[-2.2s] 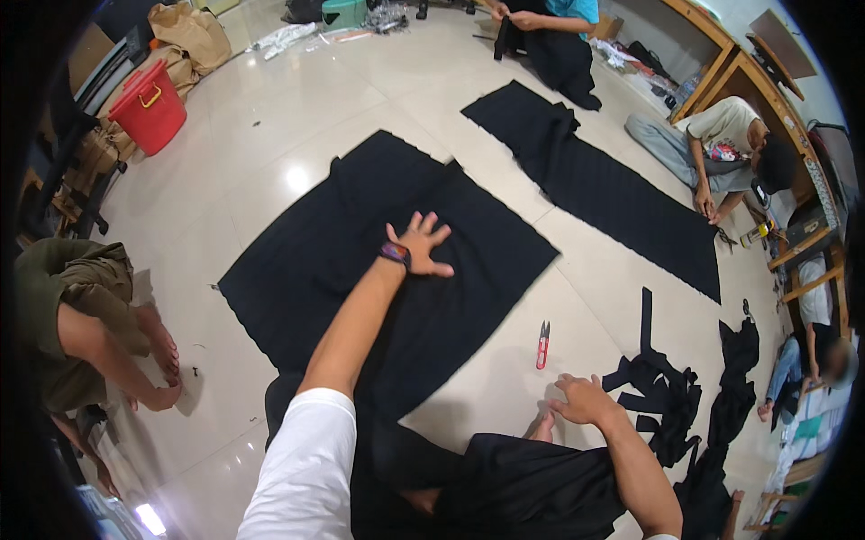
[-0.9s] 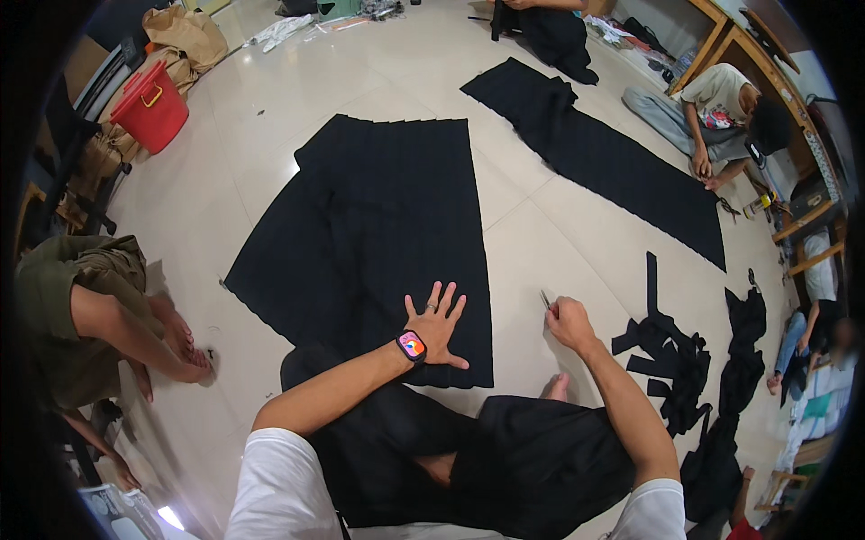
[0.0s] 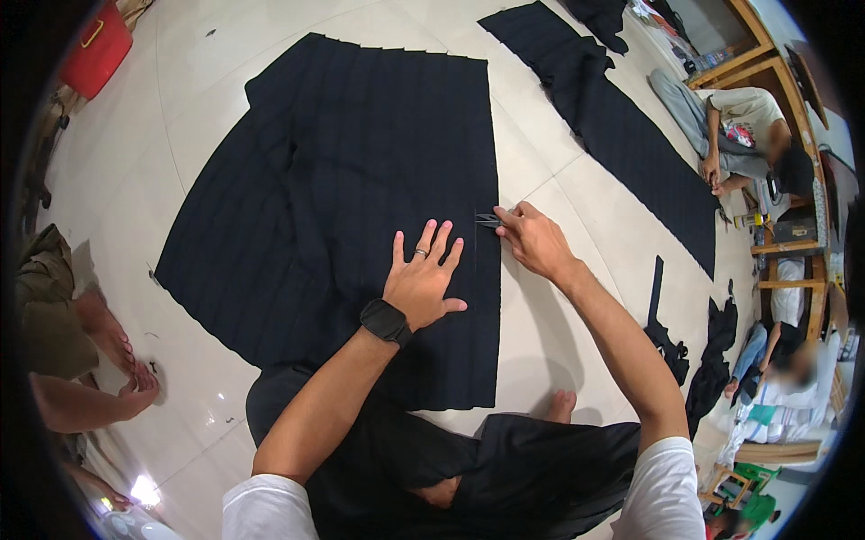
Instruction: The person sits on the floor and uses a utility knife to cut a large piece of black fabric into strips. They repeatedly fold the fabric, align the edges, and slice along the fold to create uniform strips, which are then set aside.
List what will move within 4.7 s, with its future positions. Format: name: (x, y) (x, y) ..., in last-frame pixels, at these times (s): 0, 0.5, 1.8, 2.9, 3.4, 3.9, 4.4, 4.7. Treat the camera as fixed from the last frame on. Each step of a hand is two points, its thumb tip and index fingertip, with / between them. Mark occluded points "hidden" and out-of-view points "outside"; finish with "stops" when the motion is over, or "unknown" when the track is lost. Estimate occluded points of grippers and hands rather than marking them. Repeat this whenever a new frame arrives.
large black pleated fabric: (349, 209) (349, 209) (349, 209) (349, 209) (362, 224) stops
red thread snips: (497, 223) (502, 212) hidden (582, 266) stops
right hand: (501, 229)/(500, 213) (506, 219)/(510, 214) (497, 219)/(502, 218) (496, 259)/(504, 262) (501, 255)/(508, 252) stops

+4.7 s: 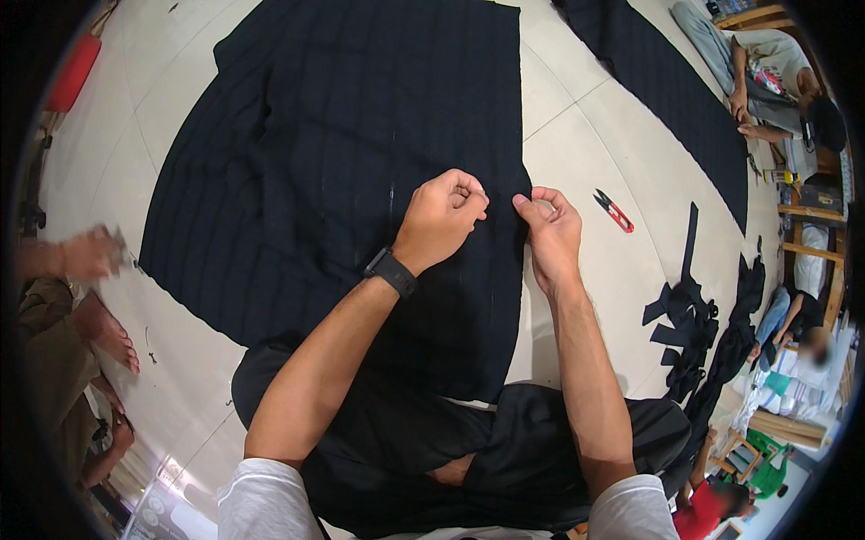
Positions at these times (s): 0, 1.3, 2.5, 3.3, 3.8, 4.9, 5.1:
large black pleated fabric: (354, 173) (354, 174) (357, 167) (357, 167) (351, 153) (302, 123) (299, 123)
left hand: (483, 194)/(482, 193) (481, 189)/(478, 190) (507, 266)/(470, 167) (498, 338)/(483, 241) (411, 308)/(375, 214) (284, 290)/(240, 230) (282, 291)/(241, 232)
right hand: (518, 197)/(527, 190) (514, 197)/(520, 190) (536, 106)/(532, 115) (512, 144)/(518, 152) (549, 126)/(559, 141) (419, 199)/(451, 202) (454, 169)/(486, 176)

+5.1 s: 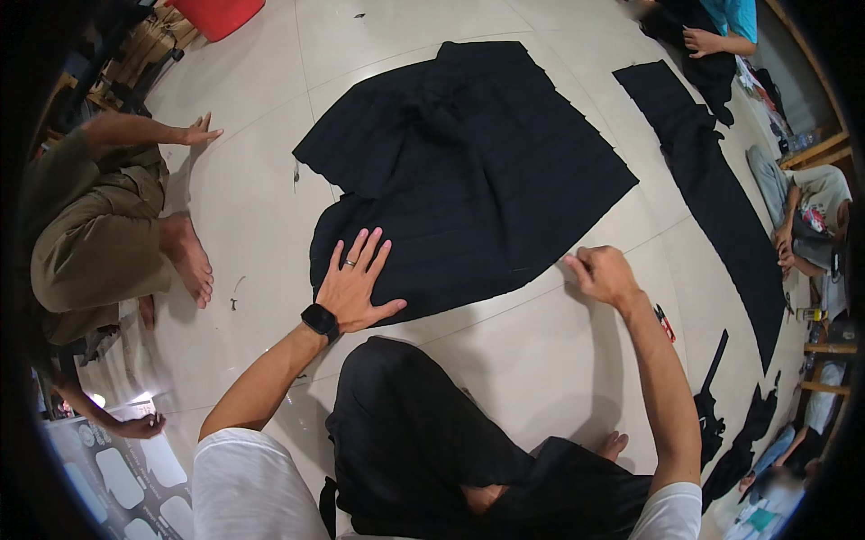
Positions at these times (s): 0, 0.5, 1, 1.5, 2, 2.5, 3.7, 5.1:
right hand: (569, 260)/(586, 272) (619, 220)/(602, 245) (525, 264)/(550, 278) (577, 240)/(600, 262) (564, 204)/(542, 213) (518, 276)/(528, 277) (566, 265)/(564, 287) (576, 264)/(589, 288)

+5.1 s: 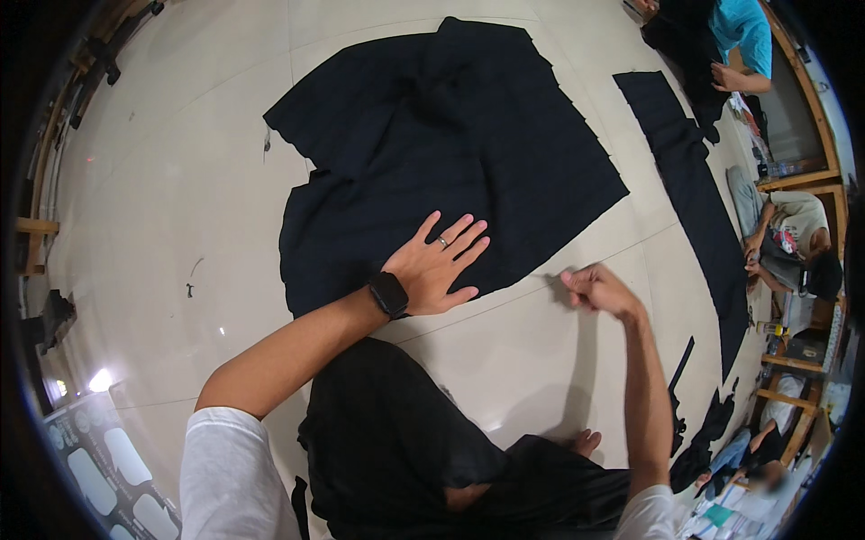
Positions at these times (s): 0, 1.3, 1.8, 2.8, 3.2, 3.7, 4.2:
left hand: (476, 291)/(485, 240) (380, 311)/(383, 258) stops
right hand: (566, 268)/(575, 292) (539, 258)/(562, 270) (602, 241)/(621, 254) (509, 274)/(533, 285) (527, 256)/(556, 273) (580, 254)/(600, 276) (503, 239)/(509, 235)

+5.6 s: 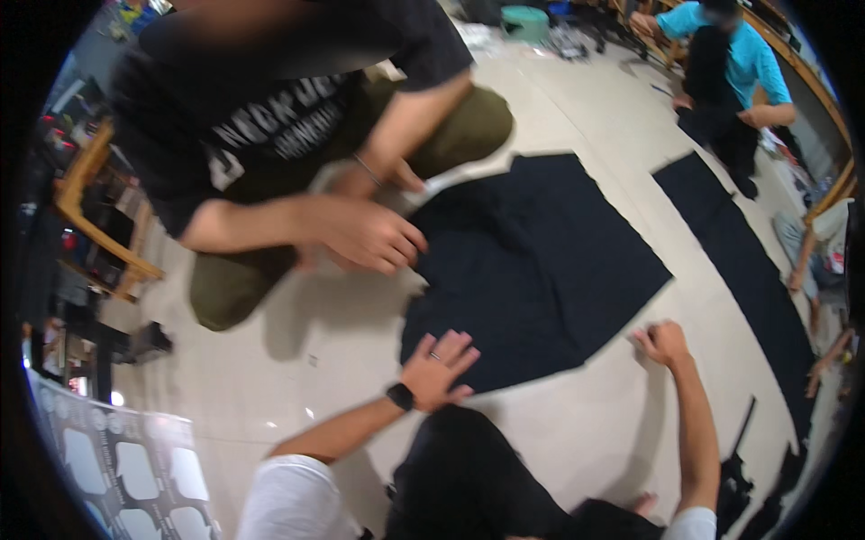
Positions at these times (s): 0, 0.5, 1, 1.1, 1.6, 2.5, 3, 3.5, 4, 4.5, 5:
left hand: (466, 389)/(472, 351) (462, 378)/(467, 339) (461, 386)/(468, 342) (458, 387)/(464, 344) (460, 388)/(465, 344) (432, 395)/(410, 341) (421, 391)/(411, 344) unknown
right hand: (634, 334)/(652, 343) (562, 310)/(565, 312) (569, 353)/(584, 354) (572, 349)/(588, 349) (616, 329)/(630, 332) (571, 343)/(574, 339) (563, 353)/(575, 360) (580, 341)/(599, 346) (606, 331)/(627, 337) (606, 351)/(611, 370) (569, 350)/(568, 332)

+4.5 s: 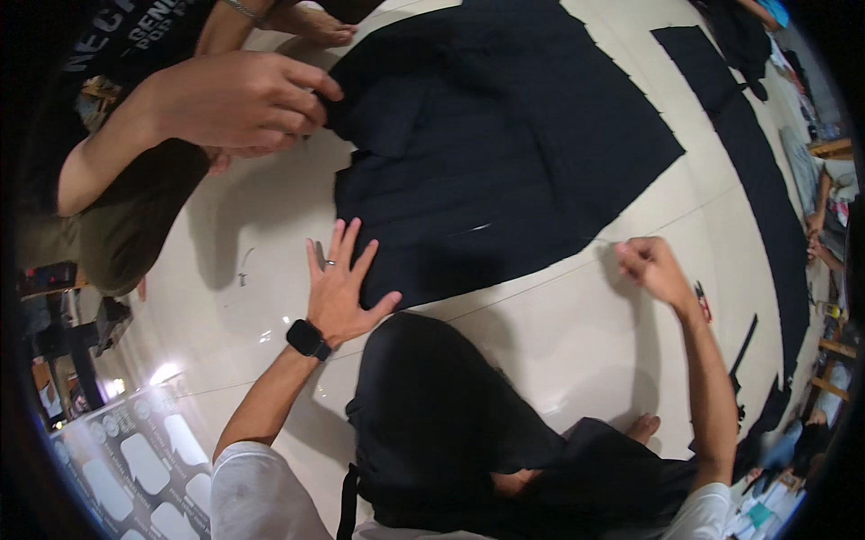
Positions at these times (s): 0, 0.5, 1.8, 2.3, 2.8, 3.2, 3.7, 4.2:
left hand: (400, 297)/(379, 236) (555, 258)/(560, 204) (370, 303)/(370, 268) (377, 303)/(384, 279) (565, 268)/(580, 223) (563, 276)/(577, 223) (414, 306)/(423, 242) (391, 305)/(396, 243)
right hand: (620, 243)/(625, 267) (573, 238)/(571, 214) (550, 255)/(578, 241) (573, 256)/(582, 242) (579, 260)/(581, 248) (591, 257)/(600, 257) (555, 260)/(576, 262) (540, 261)/(565, 258)

